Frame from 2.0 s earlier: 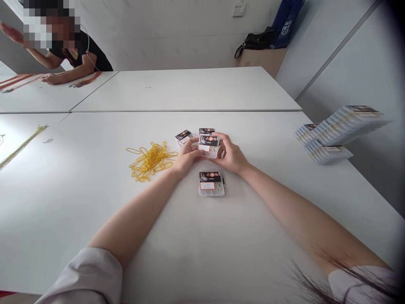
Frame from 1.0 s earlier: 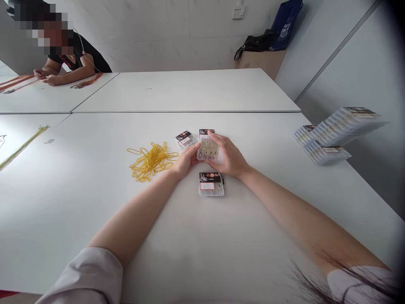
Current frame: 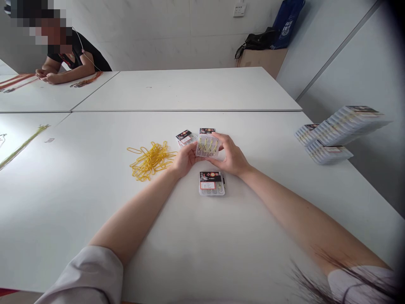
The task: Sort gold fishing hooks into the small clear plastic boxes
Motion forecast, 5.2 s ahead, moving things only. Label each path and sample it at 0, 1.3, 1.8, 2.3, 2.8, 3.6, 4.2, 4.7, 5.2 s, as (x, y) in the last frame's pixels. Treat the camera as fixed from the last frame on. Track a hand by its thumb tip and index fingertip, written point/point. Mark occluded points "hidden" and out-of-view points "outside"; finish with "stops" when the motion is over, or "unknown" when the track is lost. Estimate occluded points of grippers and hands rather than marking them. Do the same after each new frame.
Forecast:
clear plastic hook box with black label: (208, 146) (209, 157) (212, 183) stops
clear plastic hook box with black label: (185, 138) (185, 138) (185, 138) (186, 140) (216, 151) (213, 149) (214, 148) (210, 150) (213, 148)
left hand: (197, 142)/(206, 143) (208, 153)/(211, 152) (199, 149)/(202, 145) (189, 144)/(180, 132) (215, 165)/(213, 138) (209, 154)/(208, 146) (209, 154)/(208, 144) (210, 152)/(209, 153) (209, 153)/(206, 140)
right hand: (207, 159)/(211, 134) (203, 176)/(199, 146) (202, 166)/(204, 159) (214, 146)/(215, 151) (212, 145)/(210, 143) (210, 155)/(209, 143) (211, 152)/(210, 146) (207, 156)/(207, 150) (211, 148)/(210, 151)

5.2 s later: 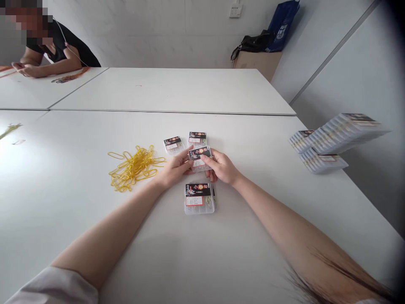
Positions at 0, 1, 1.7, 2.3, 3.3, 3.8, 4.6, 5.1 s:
left hand: (197, 161)/(195, 146) (201, 160)/(201, 165) (200, 160)/(198, 168) stops
right hand: (199, 156)/(199, 159) (198, 164)/(200, 164) stops

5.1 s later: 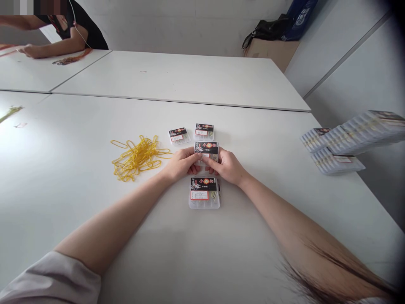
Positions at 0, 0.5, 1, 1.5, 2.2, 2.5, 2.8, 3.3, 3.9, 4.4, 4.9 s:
left hand: (205, 153)/(200, 162) (207, 153)/(201, 161) (206, 153)/(200, 161) (205, 156)/(204, 159) (210, 157)/(204, 161) (210, 159)/(206, 160) (209, 158)/(205, 160) (205, 155)/(200, 143) (204, 152)/(200, 143) (198, 143)/(204, 149) (194, 145)/(201, 145)
right hand: (201, 158)/(206, 159) (201, 158)/(205, 158) (200, 157)/(206, 159) (203, 157)/(205, 153) (207, 157)/(207, 156) (207, 157)/(207, 157) (206, 156)/(207, 157) (202, 161)/(204, 143) (201, 164)/(206, 133) (200, 163)/(207, 133) (201, 162)/(211, 130)

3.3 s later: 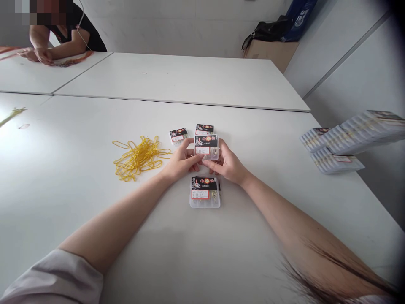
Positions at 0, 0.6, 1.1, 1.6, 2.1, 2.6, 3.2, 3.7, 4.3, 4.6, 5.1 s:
clear plastic hook box with black label: (206, 147) (209, 149) (205, 149) (204, 148) (204, 149) (204, 150) (205, 149) (205, 155) (203, 157) (204, 157) (204, 149)
left hand: (206, 155)/(201, 143) (204, 152)/(201, 144) (199, 144)/(205, 149) (195, 145)/(202, 145) (195, 145)/(202, 146) (197, 144)/(203, 147) (198, 145)/(209, 145) (206, 150)/(206, 152) (207, 154)/(203, 155) (208, 156)/(206, 155) (202, 159)/(204, 140)
right hand: (203, 161)/(204, 143) (202, 163)/(207, 133) (200, 163)/(207, 133) (202, 162)/(211, 130) (200, 163)/(209, 136) (200, 163)/(211, 138) (200, 164)/(209, 140) (209, 156)/(203, 154) (209, 158)/(206, 157) (210, 157)/(208, 158) (205, 158)/(205, 137)

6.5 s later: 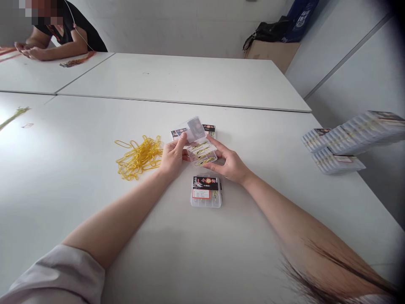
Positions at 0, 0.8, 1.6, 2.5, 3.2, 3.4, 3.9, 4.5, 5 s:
clear plastic hook box with black label: (201, 149) (198, 150) (198, 144) (205, 142) (205, 142) (204, 142) (197, 147) stops
left hand: (188, 131)/(193, 145) (185, 132)/(191, 141) (186, 130)/(196, 139) (197, 140)/(201, 148) (198, 140)/(201, 147) (195, 137)/(199, 144) (193, 136)/(196, 141) (194, 139)/(198, 139) (197, 141)/(199, 142)
right hand: (203, 165)/(205, 133) (203, 166)/(203, 135) (216, 145)/(214, 155) (225, 138)/(221, 148) (223, 140)/(220, 147) (223, 140)/(220, 147) (215, 148)/(215, 156) (209, 154)/(209, 161) (210, 154)/(209, 161)

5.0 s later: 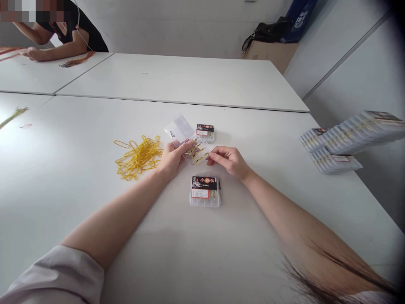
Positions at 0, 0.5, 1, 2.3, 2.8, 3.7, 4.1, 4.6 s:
left hand: (195, 141)/(198, 143) (195, 142)/(197, 143) (196, 143)/(197, 145) (201, 147)/(201, 146) (198, 145)/(198, 140) (205, 150)/(197, 140) (204, 150)/(199, 142) (178, 129)/(193, 133)

